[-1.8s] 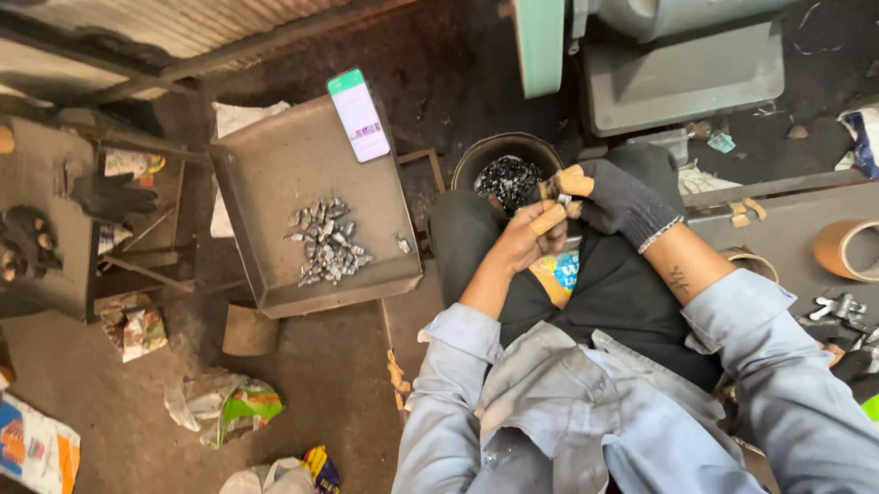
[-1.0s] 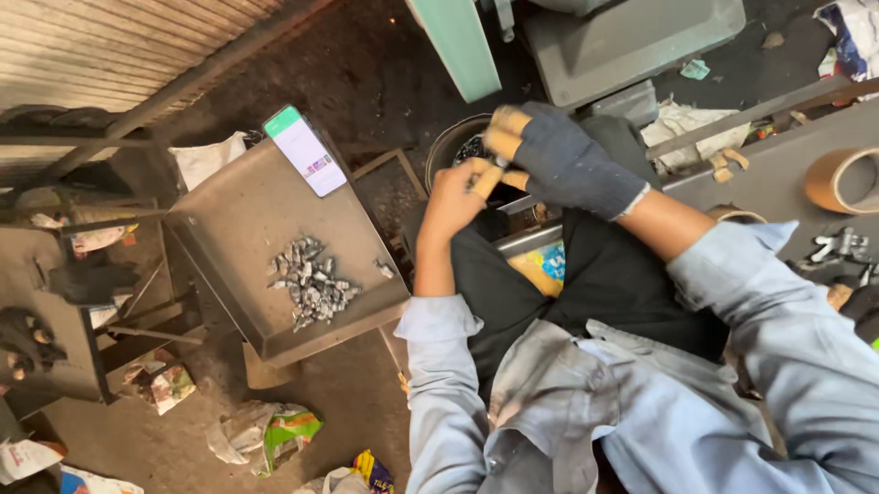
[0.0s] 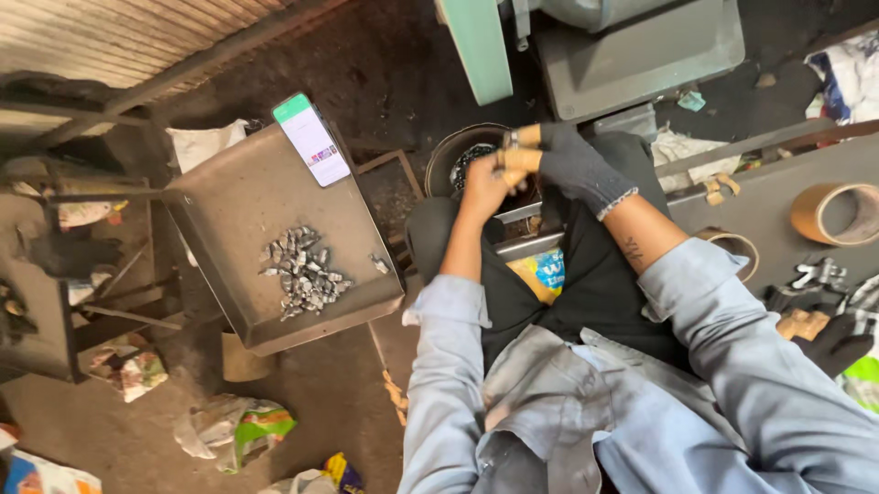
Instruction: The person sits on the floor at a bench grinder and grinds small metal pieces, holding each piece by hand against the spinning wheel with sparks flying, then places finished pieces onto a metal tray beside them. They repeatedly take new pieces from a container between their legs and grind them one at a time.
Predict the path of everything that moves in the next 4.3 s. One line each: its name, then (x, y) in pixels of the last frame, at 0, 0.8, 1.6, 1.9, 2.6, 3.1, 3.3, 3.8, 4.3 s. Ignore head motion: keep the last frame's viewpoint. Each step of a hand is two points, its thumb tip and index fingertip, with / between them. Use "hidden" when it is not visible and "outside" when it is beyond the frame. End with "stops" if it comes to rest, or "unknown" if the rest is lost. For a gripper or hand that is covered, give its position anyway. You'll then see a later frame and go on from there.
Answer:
small metal piece: (505, 143) (497, 126) hidden hidden hidden hidden hidden hidden hidden
handful of small metal pieces: hidden hidden hidden hidden hidden hidden hidden (300, 266) (492, 243)
left hand: (524, 159)/(522, 152) (493, 143)/(495, 131) (358, 131)/(310, 122) (345, 192)/(312, 183) (385, 223)/(350, 213) (380, 215)/(367, 200) (354, 211)/(342, 201) (255, 256)/(272, 244) (477, 210)/(486, 203)
right hand: (506, 151)/(504, 158) (501, 128)/(493, 133) (480, 181)/(489, 154) (479, 208)/(483, 173) (514, 239)/(515, 212) (516, 237)/(511, 204) (515, 238)/(508, 208) (515, 240)/(505, 214) (526, 189)/(511, 204)

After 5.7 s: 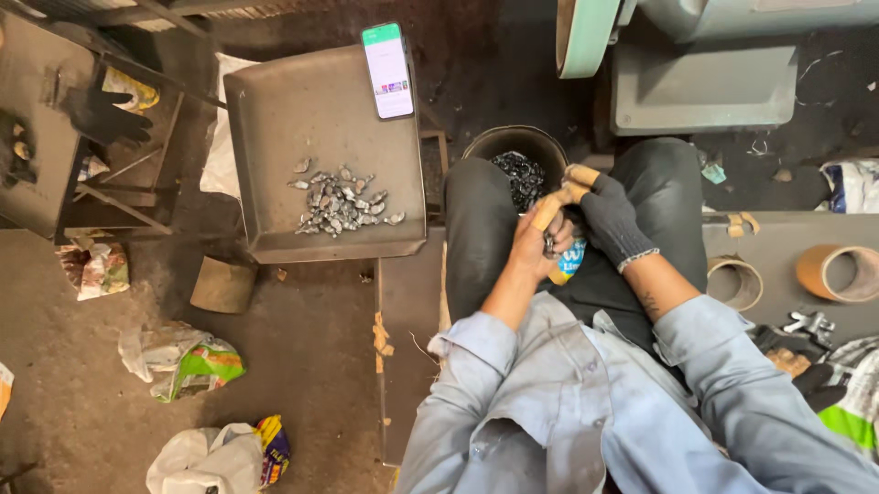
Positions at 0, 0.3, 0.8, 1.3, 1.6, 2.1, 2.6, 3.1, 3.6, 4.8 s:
handful of small metal pieces: (552, 240) (553, 224) (554, 203) (532, 181) (524, 164) hidden hidden hidden hidden (548, 160)
small metal piece: hidden hidden (584, 148) (563, 111) (567, 144) (536, 107) (558, 104) (568, 111) (544, 101) hidden
left hand: (556, 199)/(568, 190) (570, 184)/(569, 173) (568, 165)/(577, 172) (546, 141)/(550, 149) (557, 161)/(551, 146) (515, 115)/(514, 103) (568, 138)/(565, 126) (563, 130)/(559, 117) (527, 89)/(528, 82) (559, 115)/(566, 126)
right hand: (567, 189)/(567, 172) (580, 177)/(587, 159) (579, 159)/(568, 139) (552, 133)/(550, 120) (580, 140)/(579, 133) (524, 137)/(528, 108) (569, 110)/(563, 113) (561, 108)/(565, 111) (540, 113)/(529, 107) (552, 126)/(549, 121)

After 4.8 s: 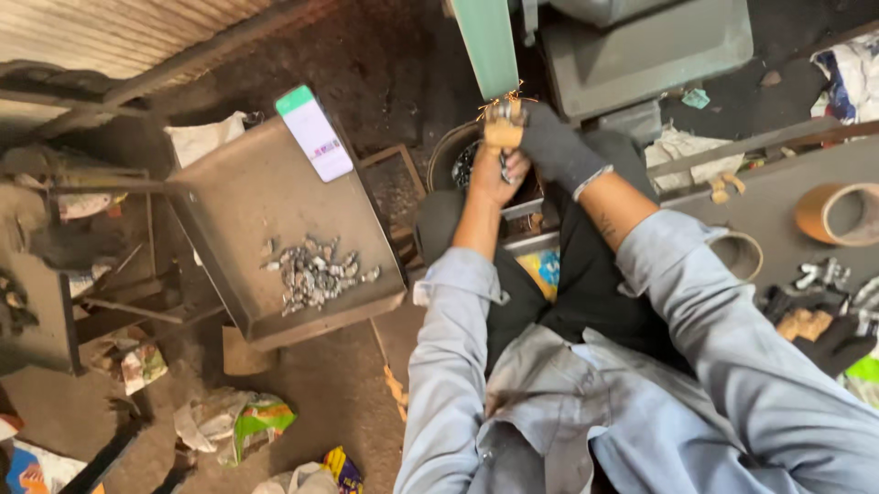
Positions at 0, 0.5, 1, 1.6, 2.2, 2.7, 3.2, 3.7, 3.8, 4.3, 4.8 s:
handful of small metal pieces: (505, 169) (476, 182) hidden hidden hidden hidden hidden hidden hidden hidden hidden
small metal piece: (503, 110) (510, 151) (479, 113) (507, 132) (507, 116) (483, 109) hidden hidden hidden hidden hidden
small metal piece: hidden hidden hidden hidden hidden hidden (494, 137) (531, 154) (506, 111) (501, 140) (495, 123)
left hand: (502, 120)/(513, 129) (506, 168)/(507, 164) (479, 124)/(473, 106) (529, 153)/(524, 145) (514, 132)/(505, 122) (467, 94)/(465, 79) (487, 124)/(478, 108) (531, 167)/(540, 172) (506, 129)/(520, 132) (498, 154)/(503, 155) (496, 136)/(485, 116)
right hand: (496, 140)/(493, 133) (516, 179)/(517, 133) (484, 129)/(474, 136) (511, 143)/(508, 143) (493, 125)/(502, 120) (482, 125)/(472, 114) (495, 161)/(496, 137) (530, 175)/(520, 158) (504, 148)/(501, 135) (501, 172)/(496, 136) (505, 134)/(491, 135)

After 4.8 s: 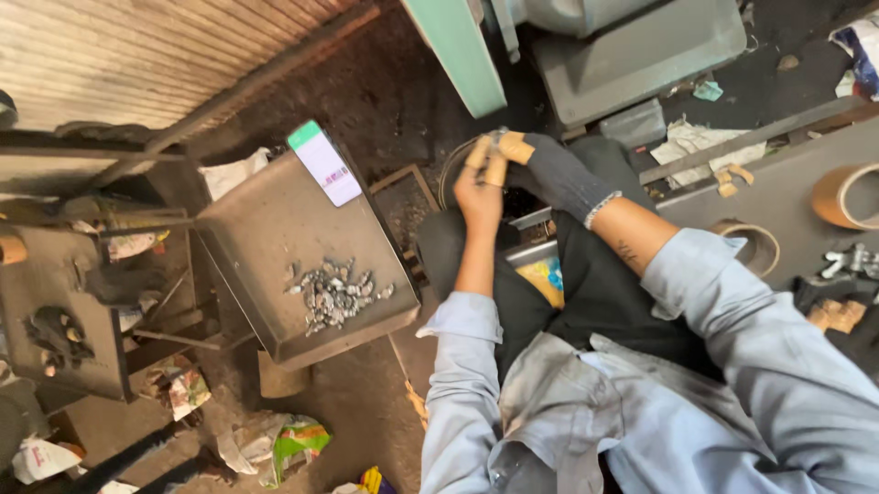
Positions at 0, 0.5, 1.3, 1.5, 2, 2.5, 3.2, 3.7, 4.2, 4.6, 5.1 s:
small metal piece: (494, 139) (498, 156) (506, 131) (500, 138) (459, 138) hidden hidden hidden hidden hidden hidden
small metal piece: hidden hidden hidden hidden hidden hidden (541, 195) (492, 131) (526, 155) (478, 123) (513, 104)
left hand: (496, 151)/(484, 133) (512, 169)/(505, 162) (512, 144)/(505, 133) (494, 155)/(496, 140) (454, 134)/(437, 121) (363, 161)/(339, 164) (549, 197)/(565, 198) (505, 129)/(516, 125) (535, 175)/(514, 153) (466, 120)/(468, 109) (537, 132)/(527, 123)
right hand: (504, 148)/(491, 150) (498, 165)/(491, 158) (494, 135)/(501, 125) (505, 138)/(495, 144) (473, 173)/(467, 147) (481, 225)/(482, 195) (537, 180)/(524, 186) (490, 132)/(493, 135) (529, 155)/(522, 159) (476, 158)/(461, 137) (514, 123)/(512, 124)

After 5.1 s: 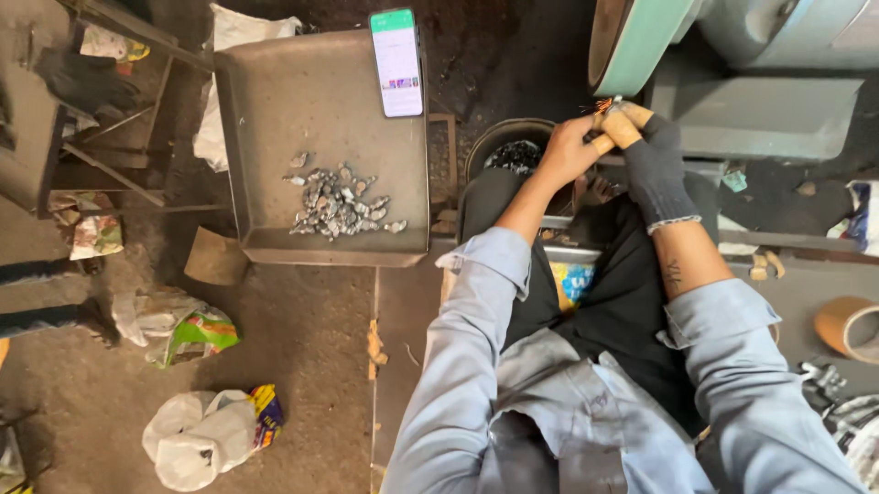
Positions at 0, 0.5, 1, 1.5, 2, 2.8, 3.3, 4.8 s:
small metal piece: (614, 103) (611, 114) (580, 107) hidden hidden hidden hidden hidden
small metal piece: hidden hidden hidden hidden (585, 173) (591, 127) (597, 150) (601, 118)
left hand: (619, 142)/(612, 128) (610, 133)/(608, 114) (574, 86)/(575, 76) (372, 162)/(356, 152) (583, 194)/(571, 157) (570, 145)/(579, 146) (586, 170)/(579, 141) (584, 144)/(586, 130)
right hand: (611, 122)/(604, 122) (598, 114)/(608, 111) (575, 120)/(567, 104) (534, 199)/(542, 172) (594, 175)/(585, 172) (573, 153)/(572, 133) (601, 155)/(584, 151) (596, 122)/(592, 127)

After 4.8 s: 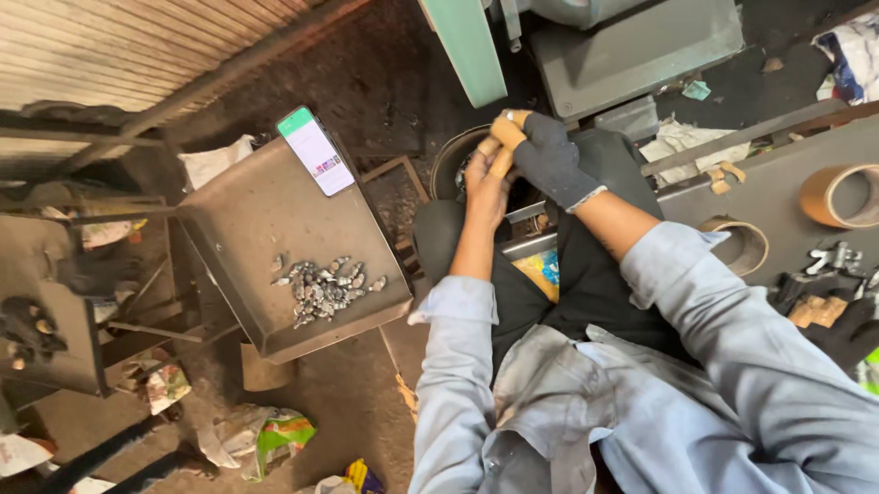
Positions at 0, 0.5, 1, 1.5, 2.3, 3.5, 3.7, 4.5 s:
small metal piece: (505, 117) (467, 122) hidden hidden hidden hidden hidden hidden
small metal piece: hidden hidden hidden (543, 194) (505, 160) (491, 110) (499, 113) (474, 120)
left hand: (504, 144)/(502, 130) (458, 111)/(450, 97) (350, 254)/(331, 232) (535, 191)/(549, 190) (499, 178)/(497, 178) (512, 138)/(511, 127) (512, 140)/(514, 136) (461, 113)/(462, 107)
right hand: (498, 125)/(501, 128) (471, 160)/(459, 139) (474, 224)/(473, 195) (529, 171)/(519, 179) (506, 184)/(503, 145) (495, 127)/(493, 133) (487, 121)/(491, 131) (475, 134)/(467, 129)

